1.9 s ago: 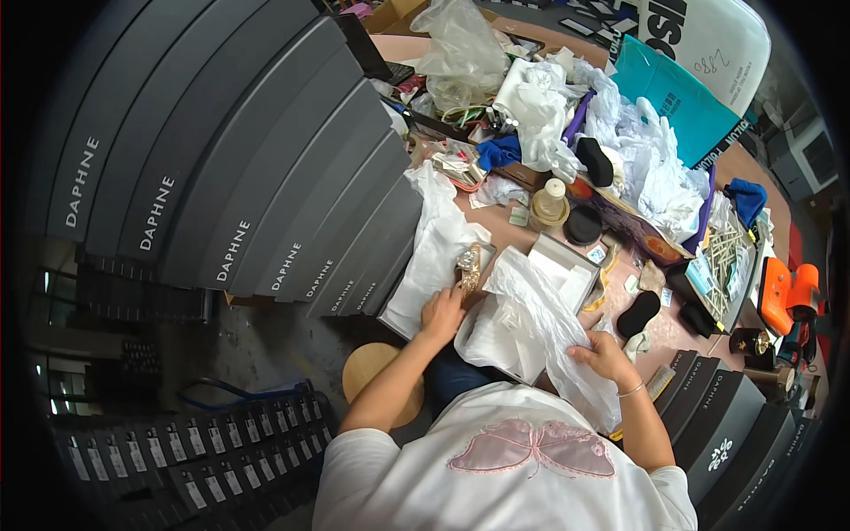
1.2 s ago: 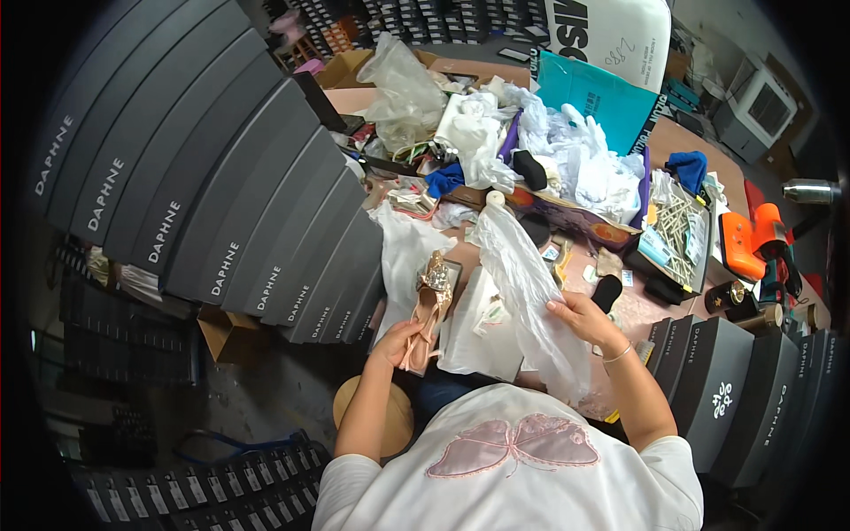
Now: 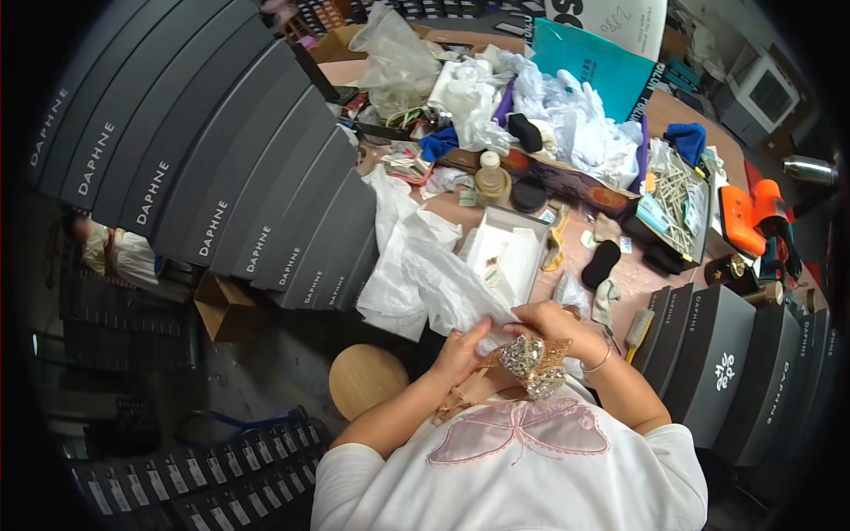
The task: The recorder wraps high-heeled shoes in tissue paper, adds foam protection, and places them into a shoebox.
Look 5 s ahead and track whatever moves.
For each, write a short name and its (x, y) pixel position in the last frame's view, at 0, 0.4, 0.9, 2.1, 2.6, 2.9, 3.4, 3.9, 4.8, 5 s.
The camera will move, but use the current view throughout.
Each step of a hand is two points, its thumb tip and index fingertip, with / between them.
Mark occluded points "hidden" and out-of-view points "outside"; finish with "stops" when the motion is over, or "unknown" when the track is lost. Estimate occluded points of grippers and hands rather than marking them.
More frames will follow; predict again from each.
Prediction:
beige jeweled high-heeled shoe: (498, 376) (469, 355) (475, 360) (452, 370) (492, 344) (479, 349) (475, 354) (471, 349) (494, 315) (495, 312)
thin white tissue paper: (458, 289) (435, 300) (432, 304) (488, 314) (460, 294) (465, 286) (460, 293) (456, 290) (471, 277) (468, 273)
left hand: (479, 314)/(493, 306) (469, 351)/(478, 316) (470, 346)/(471, 312) (458, 335)/(450, 299) (469, 300)/(459, 281) (463, 302)/(452, 281) (460, 308)/(441, 282) (456, 313)/(435, 286) (487, 292)/(455, 270) (488, 291)/(455, 266)
right hand: (510, 327)/(511, 321) (519, 322)/(518, 317) (512, 293)/(503, 282) (515, 302)/(519, 299) (474, 302)/(478, 298) (463, 336)/(467, 327) (470, 349)/(469, 339) (476, 322)/(469, 307) (489, 285)/(474, 255) (490, 274)/(475, 244)

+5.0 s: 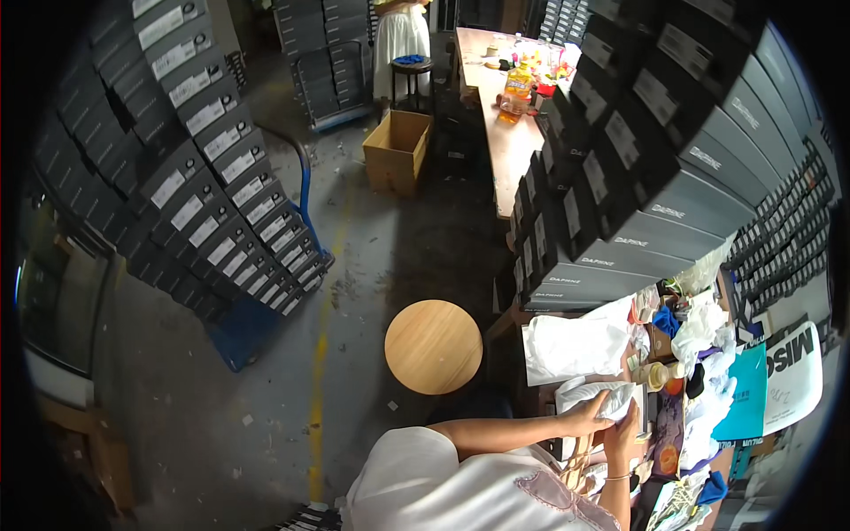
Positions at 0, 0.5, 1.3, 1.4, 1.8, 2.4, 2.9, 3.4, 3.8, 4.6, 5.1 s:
beige jeweled high-heeled shoe: (588, 435) (532, 408) (541, 426) (548, 423) (612, 460) (629, 438) (619, 439) (623, 418) (621, 416) (627, 406) (619, 416)
thin white tissue paper: (611, 401) (553, 368) (569, 387) (566, 384) (630, 432) (650, 411) (634, 409) (631, 376) hidden hidden (618, 382)
white tissue shoe bag: (575, 345) (575, 345) (575, 345) (575, 345) (575, 345) (608, 350) (590, 351) (620, 348) (620, 375) (617, 368) (577, 378)
left hand: (610, 423)/(610, 388) (551, 388)/(549, 358) (561, 406)/(565, 383) (559, 405)/(557, 377) (607, 350)/(619, 338) (630, 335)/(643, 334) (562, 345)/(569, 348) (625, 352)/(627, 352) (632, 371)/(637, 371) (639, 376)/(642, 368) (613, 365)/(604, 378)
right hand: (614, 416)/(633, 395) (551, 379)/(572, 361) (561, 414)/(597, 394) (538, 445)/(579, 414) (600, 488)/(603, 466) (626, 467)/(624, 444) (614, 471)/(614, 443) (631, 446)/(616, 420) (630, 431)/(620, 412) (630, 429)/(619, 412) (629, 443)/(620, 419)

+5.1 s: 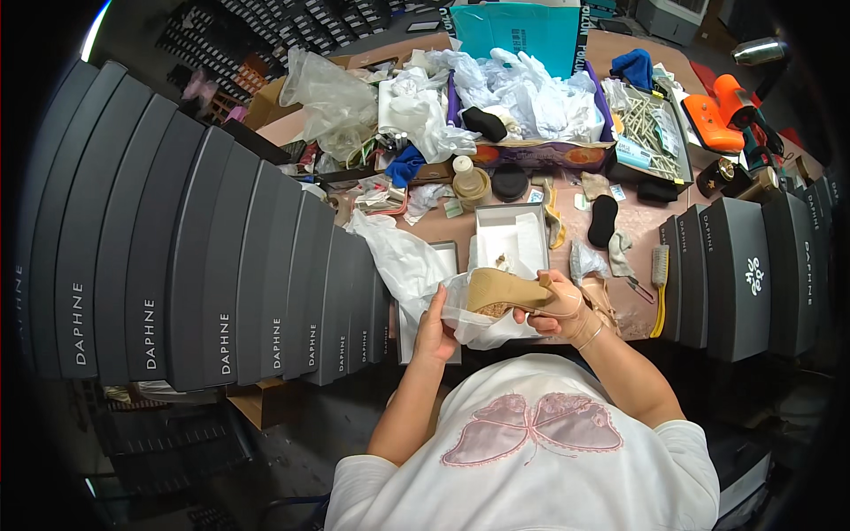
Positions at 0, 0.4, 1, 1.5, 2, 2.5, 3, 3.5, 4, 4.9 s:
beige jeweled high-heeled shoe: (502, 291) (504, 302) (455, 299) (445, 323) (486, 277) (492, 293) (488, 307) (502, 289) (392, 280) hidden
thin white tissue paper: (457, 296) (462, 291) (466, 286) (470, 281) (463, 248) hidden hidden hidden hidden hidden
white tissue shoe bag: (458, 305) (458, 297) (464, 254) (462, 259) (458, 232) (454, 264) (432, 278) (502, 277) (409, 292) (500, 293)
white foam sheet: (505, 252) (505, 252) (505, 252) (505, 252) (505, 252) (505, 252) (505, 252) (505, 252) (505, 252) (548, 265)
left hand: (439, 287)/(458, 284) (438, 286)/(459, 284) (445, 277)/(466, 265) (438, 293)/(455, 271) (450, 251)/(441, 232) (460, 296)/(435, 262) (447, 296)/(447, 278) (555, 385)/(576, 368) (406, 301)/(394, 287) (571, 373)/(573, 375)
right hand: (542, 270)/(506, 291) (530, 289)/(503, 305) (477, 361)/(470, 342) (471, 389)/(464, 373) (509, 335)/(506, 287) (520, 300)/(502, 297) (521, 300)/(489, 305) (495, 268)/(482, 248) (512, 333)/(476, 339) (505, 305)/(504, 287)

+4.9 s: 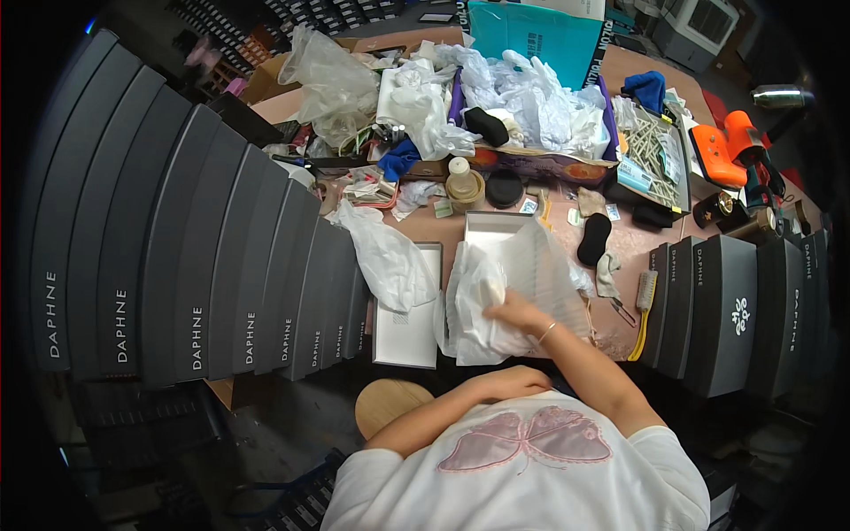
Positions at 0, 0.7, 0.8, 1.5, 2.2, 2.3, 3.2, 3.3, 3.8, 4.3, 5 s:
beige jeweled high-heeled shoe: (582, 284) (582, 284) (582, 284) (582, 284) (578, 281) (577, 280) (542, 314) (530, 332) (483, 312) (472, 277) hidden
white tissue shoe bag: (481, 300) (533, 275) (518, 274) hidden hidden hidden hidden hidden hidden hidden hidden
white tissue shoe bag: (386, 260) (386, 260) (386, 260) (390, 263) (393, 266) (398, 260) (442, 276) (438, 277) (434, 304) (440, 285) (420, 314)
white foam sheet: (534, 285) (490, 265) (472, 268) (531, 275) (520, 271) stops
left hand: (545, 389)/(546, 390) (444, 287)/(451, 293) (430, 298)/(440, 302) (524, 280)/(536, 283) (376, 238)/(366, 219) (386, 229)/(383, 217) (436, 319)/(439, 297) (435, 312)/(440, 296) (425, 282)/(428, 267) (468, 339)/(492, 318) (390, 309)/(387, 289)
right hand: (485, 314)/(485, 295) (521, 294)/(523, 282) (513, 300)/(516, 281) (562, 326)/(582, 288) (581, 331)/(586, 298) (581, 332)/(584, 298) (570, 347)/(548, 319) (569, 357)/(542, 333) (507, 309)/(483, 304) (472, 277)/(458, 266) (423, 348)/(417, 316)

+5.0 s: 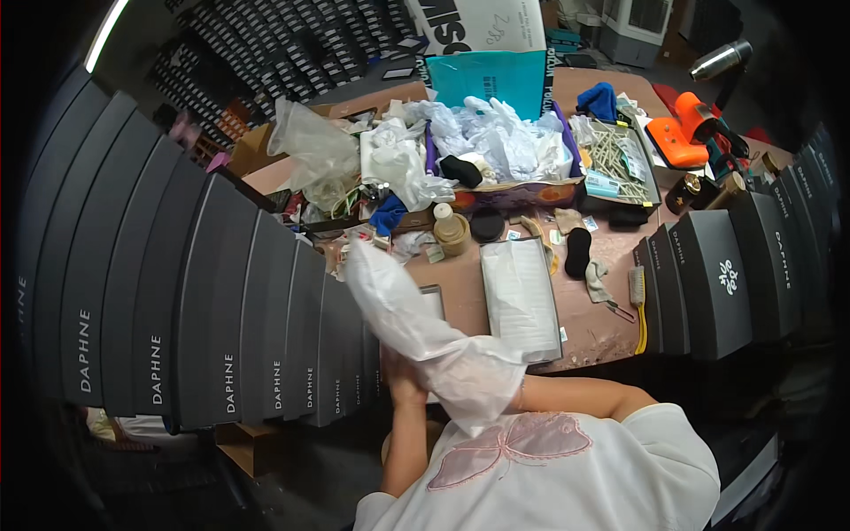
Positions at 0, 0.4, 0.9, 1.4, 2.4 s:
white tissue shoe bag: (432, 342) (447, 338) (444, 349) (519, 297) hidden
white foam sheet: (521, 299) (521, 299) (517, 297) (551, 308) hidden
gray shoebox lid with white interior: (428, 305) (428, 305) (428, 305) (428, 305) (551, 289)
left hand: (403, 346)/(397, 331) (393, 349)/(370, 317) (436, 341)/(436, 328) (529, 293)/(515, 272) (496, 349)/(492, 330)
right hand: (440, 377)/(429, 349) (506, 377)/(487, 331) (528, 337)/(523, 306) (577, 321)/(569, 317) (563, 304)/(557, 295)

